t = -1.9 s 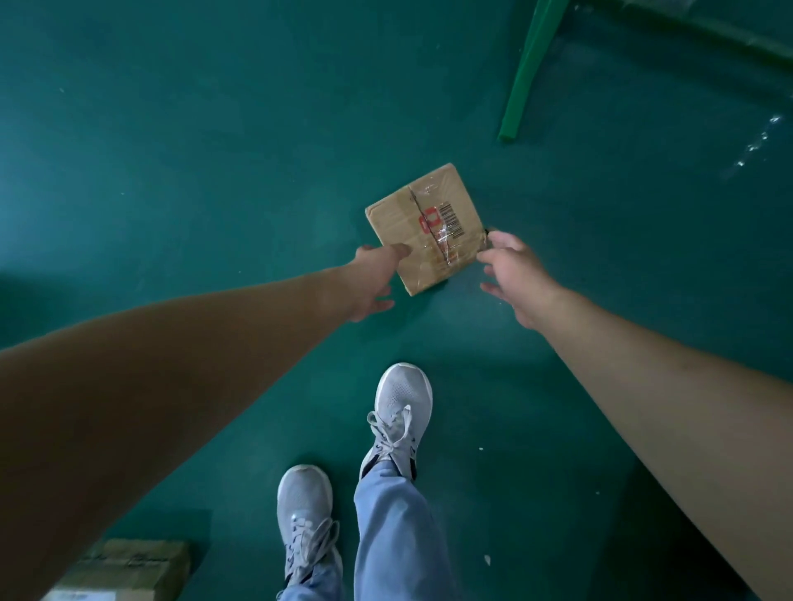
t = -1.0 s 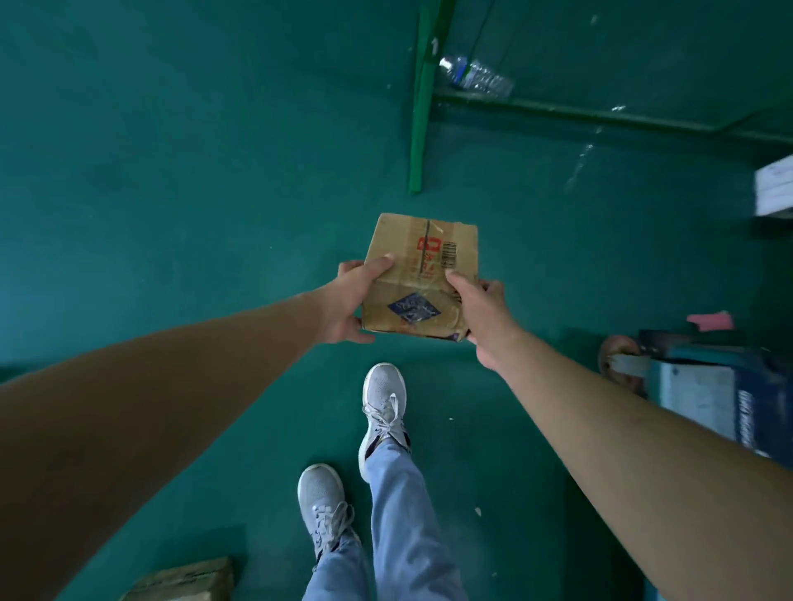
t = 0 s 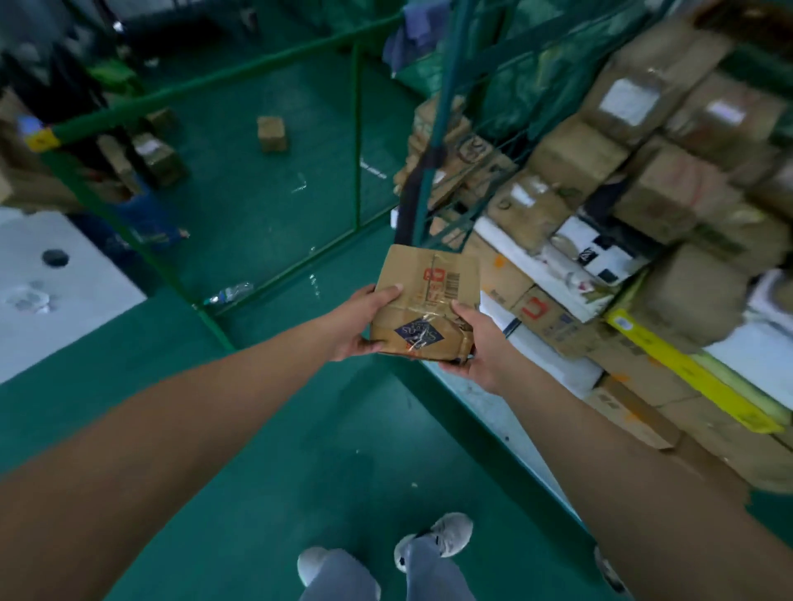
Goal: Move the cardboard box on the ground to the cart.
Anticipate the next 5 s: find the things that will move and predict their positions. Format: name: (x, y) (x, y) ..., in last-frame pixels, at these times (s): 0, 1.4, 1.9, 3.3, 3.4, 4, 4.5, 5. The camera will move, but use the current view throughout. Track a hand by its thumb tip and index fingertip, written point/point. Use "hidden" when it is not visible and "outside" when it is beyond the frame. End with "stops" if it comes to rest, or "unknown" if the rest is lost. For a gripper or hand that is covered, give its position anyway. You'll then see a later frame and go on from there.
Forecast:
brown box with red logo and black diamond label: (425, 302) outside outside outside outside outside outside outside
left hand: (402, 287)/(395, 295) outside outside outside outside outside outside outside/(782, 195)
right hand: (449, 305)/(447, 315) outside outside outside outside outside outside outside

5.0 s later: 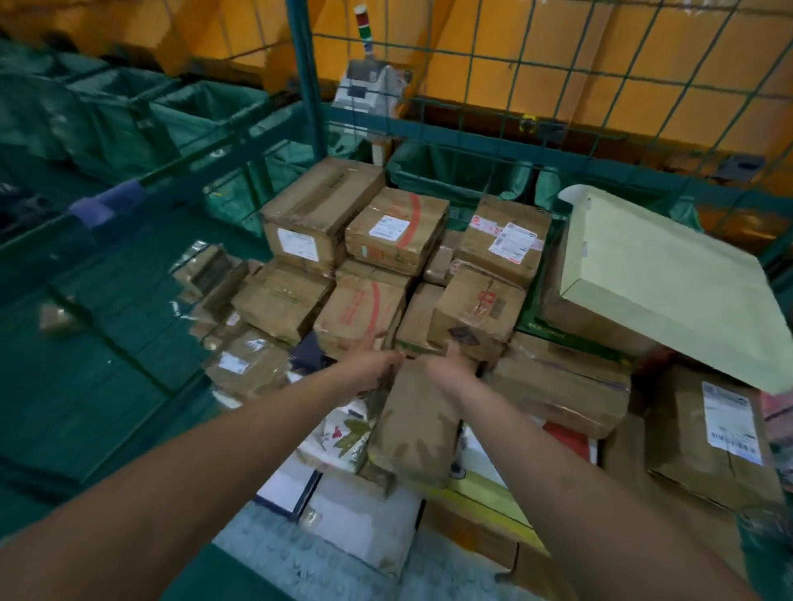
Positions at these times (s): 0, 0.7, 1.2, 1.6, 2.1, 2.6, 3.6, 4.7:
left hand: (410, 352)/(387, 333) outside unknown
right hand: (421, 359)/(440, 346) outside unknown

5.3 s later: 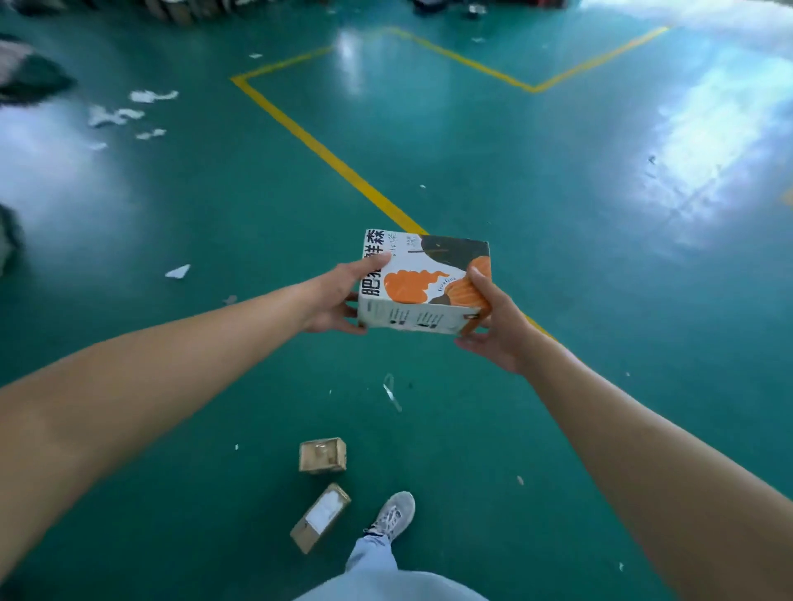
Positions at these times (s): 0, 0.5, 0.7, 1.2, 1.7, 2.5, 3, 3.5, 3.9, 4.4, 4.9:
white and orange printed box: (425, 281) (198, 446) (31, 596) outside hidden hidden hidden hidden hidden hidden hidden
left hand: (390, 259)/(389, 286) (124, 439)/(165, 449) outside/(3, 592) unknown
right hand: (467, 272)/(457, 295) (257, 380)/(275, 401) (100, 499)/(149, 504) outside unknown

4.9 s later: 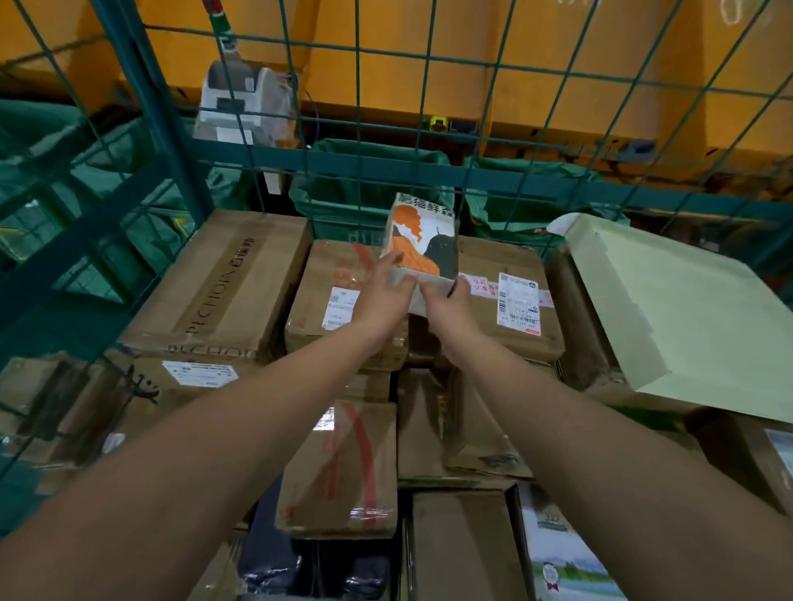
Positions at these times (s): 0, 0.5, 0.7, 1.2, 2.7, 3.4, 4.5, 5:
white and orange printed box: (421, 248) (431, 255) (432, 260) (433, 286) stops
left hand: (409, 273)/(400, 250) (423, 294)/(400, 250) (440, 314)/(404, 272) (577, 550)/(578, 543) unknown
right hand: (420, 277)/(450, 275) (441, 310)/(463, 263) (438, 316)/(458, 286) (607, 566)/(600, 589) unknown

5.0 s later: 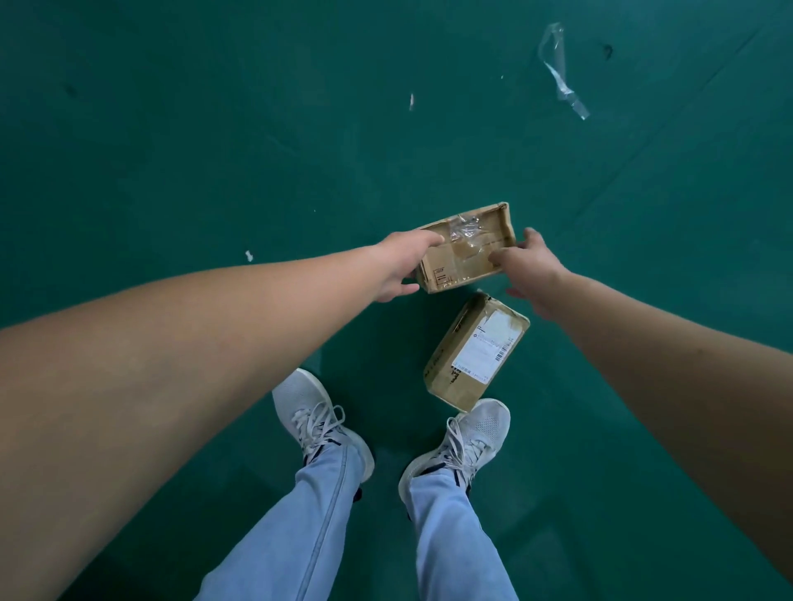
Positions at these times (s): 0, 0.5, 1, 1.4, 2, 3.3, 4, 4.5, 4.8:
small taped brown cardboard box: (465, 248) (414, 235) hidden hidden hidden hidden hidden hidden hidden
left hand: (440, 243)/(432, 247) (362, 192)/(361, 227) unknown
right hand: (493, 256)/(519, 234) (432, 181)/(476, 227) unknown

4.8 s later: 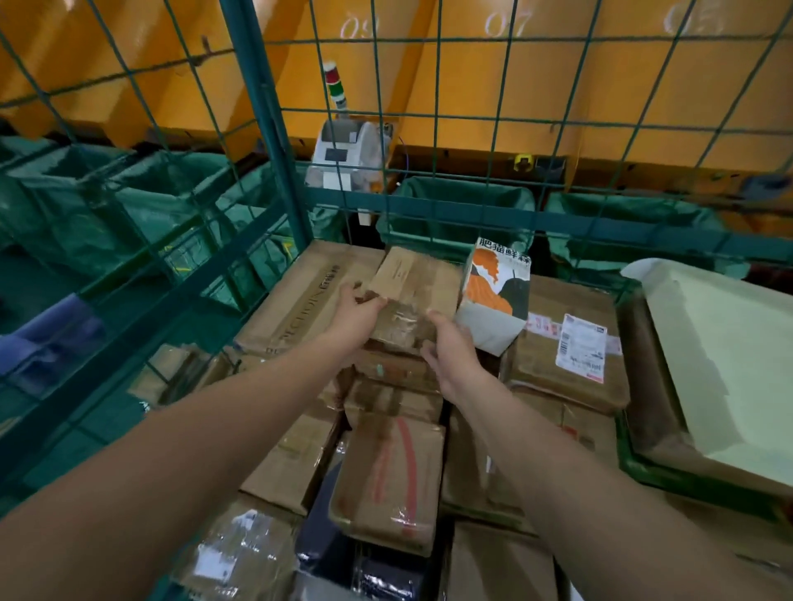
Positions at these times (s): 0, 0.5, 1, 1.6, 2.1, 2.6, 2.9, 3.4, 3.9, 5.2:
left hand: (385, 297)/(365, 285) (413, 310)/(382, 277) (403, 419)/(384, 381) outside unknown
right hand: (424, 311)/(436, 320) (416, 339)/(424, 320) (416, 416)/(418, 403) outside unknown

